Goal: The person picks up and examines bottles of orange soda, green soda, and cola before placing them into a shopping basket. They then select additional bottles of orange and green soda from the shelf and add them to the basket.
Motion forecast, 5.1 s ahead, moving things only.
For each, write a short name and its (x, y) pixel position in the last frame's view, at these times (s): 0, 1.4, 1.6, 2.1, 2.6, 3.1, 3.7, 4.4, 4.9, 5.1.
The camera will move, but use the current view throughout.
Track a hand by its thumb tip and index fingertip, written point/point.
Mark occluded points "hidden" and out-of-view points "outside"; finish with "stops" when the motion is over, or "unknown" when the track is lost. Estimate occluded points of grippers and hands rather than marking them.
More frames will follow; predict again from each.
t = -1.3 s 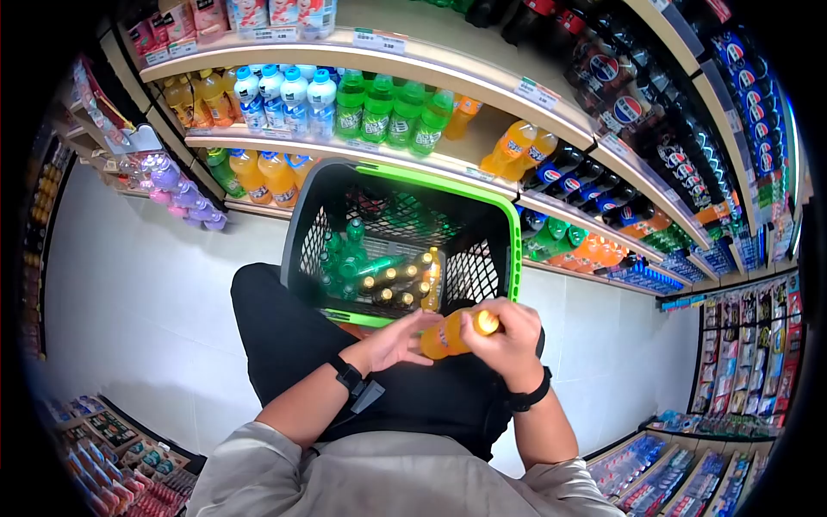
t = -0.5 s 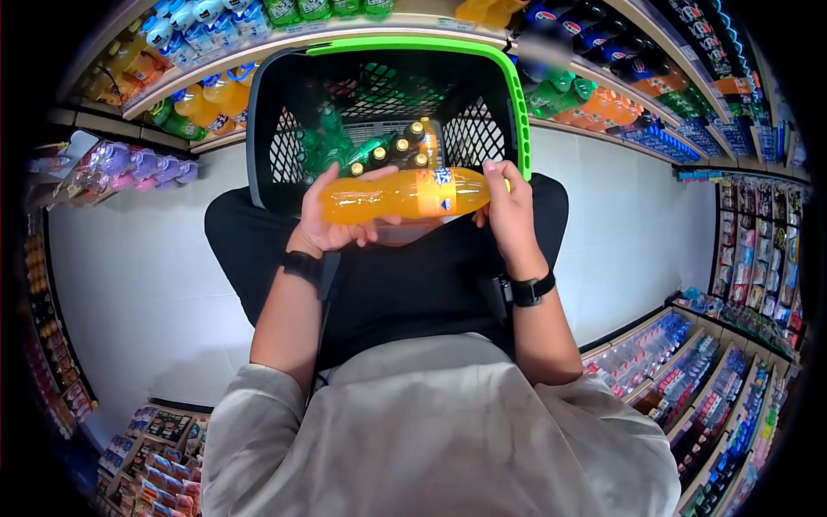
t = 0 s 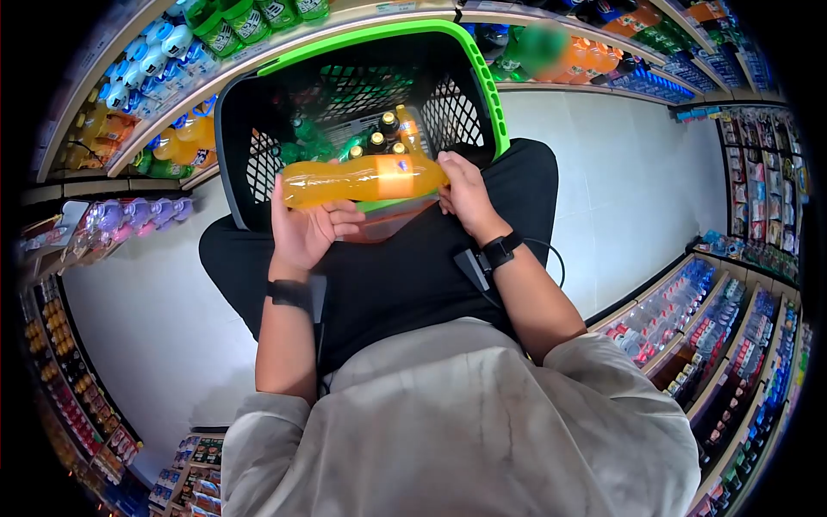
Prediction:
orange soda bottle with yellow cap: (364, 180) (367, 174) (367, 175) (364, 177) (366, 181) (418, 124) (419, 161) (409, 174) (413, 162) (410, 163)
left hand: (275, 176)/(341, 162) (301, 174)/(327, 166) (302, 176)/(328, 168) (301, 175)/(327, 167) (301, 170)/(331, 166) (398, 115)/(411, 123) (415, 137)/(429, 153) (408, 151)/(419, 162) (374, 134)/(396, 140) (294, 167)/(339, 155)
right hand: (443, 153)/(438, 174) (415, 174)/(423, 146) (418, 178)/(425, 150) (415, 175)/(423, 149) (423, 173)/(428, 151) (428, 101)/(430, 87) (412, 148)/(423, 151) (407, 165)/(413, 160) (416, 142)/(411, 135) (473, 150)/(464, 138)

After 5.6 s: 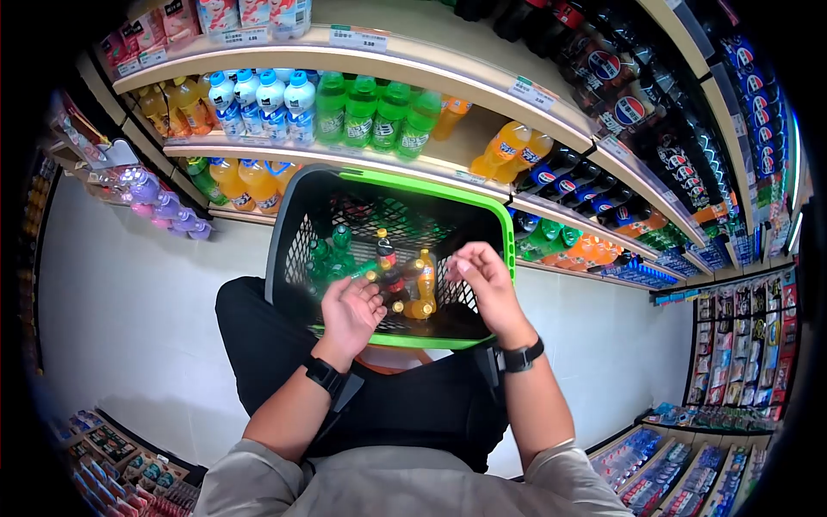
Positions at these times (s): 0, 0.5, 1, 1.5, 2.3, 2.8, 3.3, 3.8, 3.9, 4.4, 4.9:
green soda bottle with white cap: (419, 125) (417, 125) (444, 153) (413, 335) (396, 324) stops
left hand: (350, 277)/(366, 282) (368, 196)/(380, 204) (366, 259)/(379, 261) (370, 311)/(395, 321) (357, 300)/(369, 309) stops
right hand: (460, 262)/(458, 256) (415, 100)/(442, 86) (459, 159)/(475, 155) (492, 323)/(470, 329) (457, 324)/(453, 319) (452, 321)/(452, 316) (458, 322)/(454, 320) (464, 321)/(455, 318) (466, 322)/(456, 318) (472, 326)/(457, 316) (465, 330)/(456, 318)

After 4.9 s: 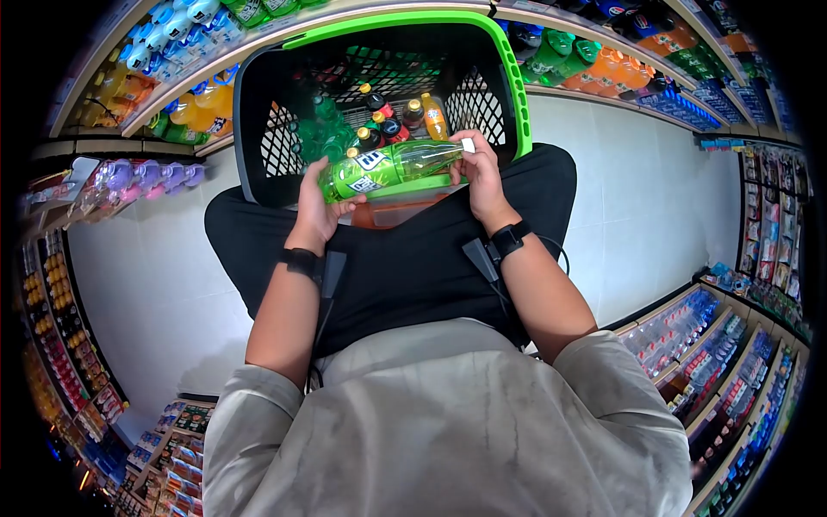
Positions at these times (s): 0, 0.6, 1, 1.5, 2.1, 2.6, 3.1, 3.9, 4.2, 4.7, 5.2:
green soda bottle with white cap: (390, 168) (390, 168) (389, 168) (389, 167) (432, 185) (416, 198) (453, 118) (456, 105) (445, 113) (434, 101) (420, 93)
right hand: (466, 154)/(452, 142) (438, 156)/(448, 140) (429, 164)/(446, 142) (431, 175)/(445, 135) (431, 203)/(432, 165) (402, 232)/(395, 162) (417, 129)/(440, 97) (450, 101)/(462, 96) (445, 111)/(454, 103) (439, 101)/(445, 95) (428, 96)/(430, 89)

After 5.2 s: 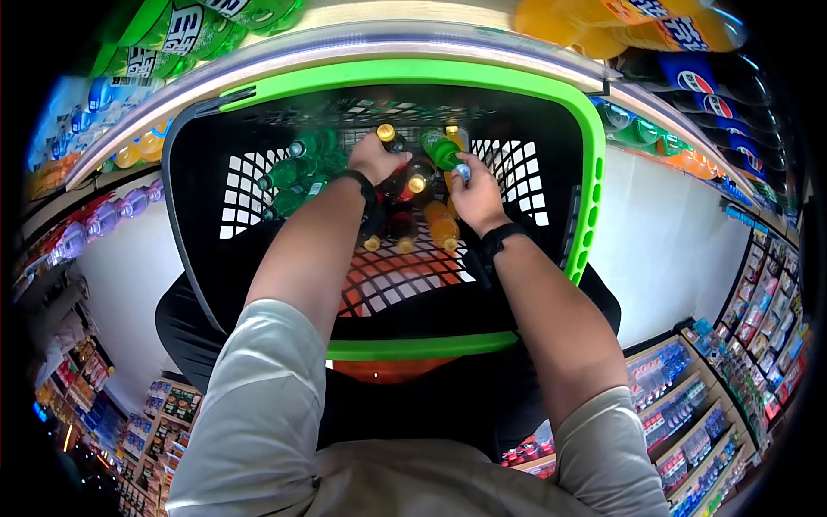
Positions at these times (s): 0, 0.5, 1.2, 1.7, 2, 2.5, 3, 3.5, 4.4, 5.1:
cola bottle with red label and yellow cap: (394, 145) (369, 172) (350, 487) (352, 510) (350, 515) outside outside outside (306, 235) (347, 164)
left hand: (406, 157)/(386, 143) (393, 190)/(366, 141) (347, 484)/(352, 458) (350, 510)/(349, 485) outside/(341, 478) outside/(330, 493) outside/(340, 499) (314, 516)/(340, 474) (333, 221)/(318, 181) (355, 167)/(347, 144)
right hand: (455, 173)/(459, 157) (459, 220)/(473, 185) (363, 491)/(367, 455) (355, 503)/(360, 475) (361, 508)/(357, 470) outside/(339, 497) outside/(345, 499) outside/(349, 475) (357, 225)/(361, 184) (364, 222)/(365, 227)

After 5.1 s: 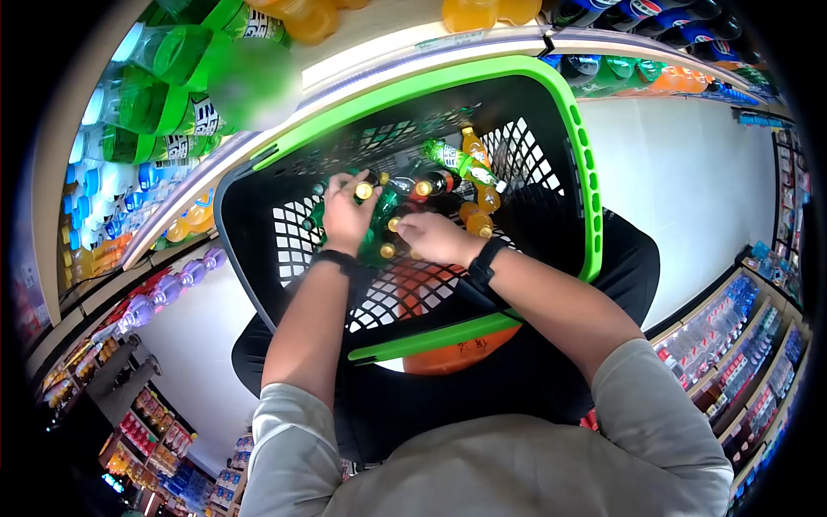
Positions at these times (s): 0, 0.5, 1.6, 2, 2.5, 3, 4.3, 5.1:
orange soda bottle with yellow cap: (470, 13) (470, 13) (470, 13) (470, 13) (470, 13) outside (494, 346) (456, 304)
left hand: (378, 189)/(365, 172) (359, 188)/(346, 185) (306, 359)/(313, 357) (338, 347)/(344, 344) (346, 329)/(349, 327) (363, 264)/(372, 260) (446, 428)/(487, 393) (413, 373)/(462, 370)
right hand: (398, 231)/(401, 236) (387, 261)/(385, 251) (448, 415)/(447, 405) (458, 366)/(457, 364) (448, 314)/(440, 310) outside (486, 512)/(507, 500) (436, 434)/(434, 410)

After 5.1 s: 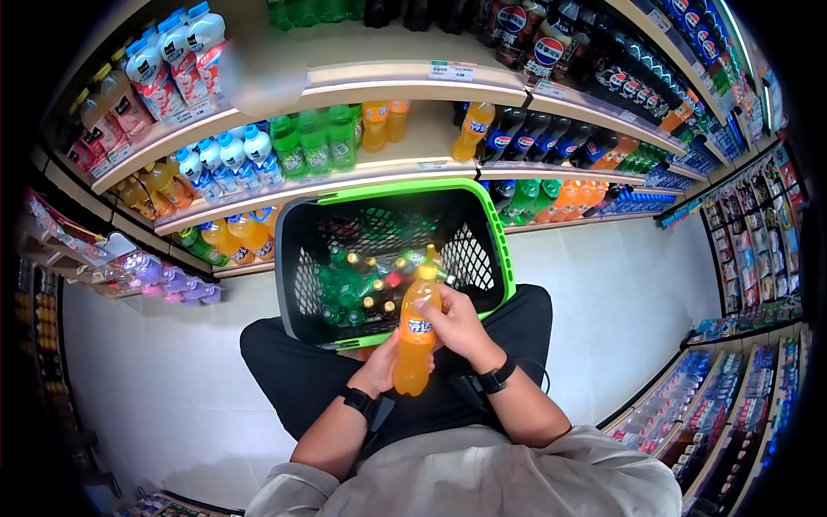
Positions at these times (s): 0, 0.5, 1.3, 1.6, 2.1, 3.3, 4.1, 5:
orange soda bottle with yellow cap: (417, 331) (409, 329) (409, 329) (408, 329) (402, 331) (426, 310) (406, 322) (439, 288)
left hand: (392, 326)/(426, 335) (382, 323)/(420, 328) (380, 321)/(422, 331) (380, 320)/(423, 331) (367, 322)/(424, 345) (390, 313)/(413, 318) (385, 317)/(403, 311) (406, 260)/(415, 263)
right hand: (418, 302)/(415, 300) (406, 306)/(406, 293) (409, 310)/(408, 295) (408, 309)/(406, 296) (396, 310)/(401, 300) (436, 304)/(444, 278) (417, 336)/(428, 300) (460, 301)/(471, 283)

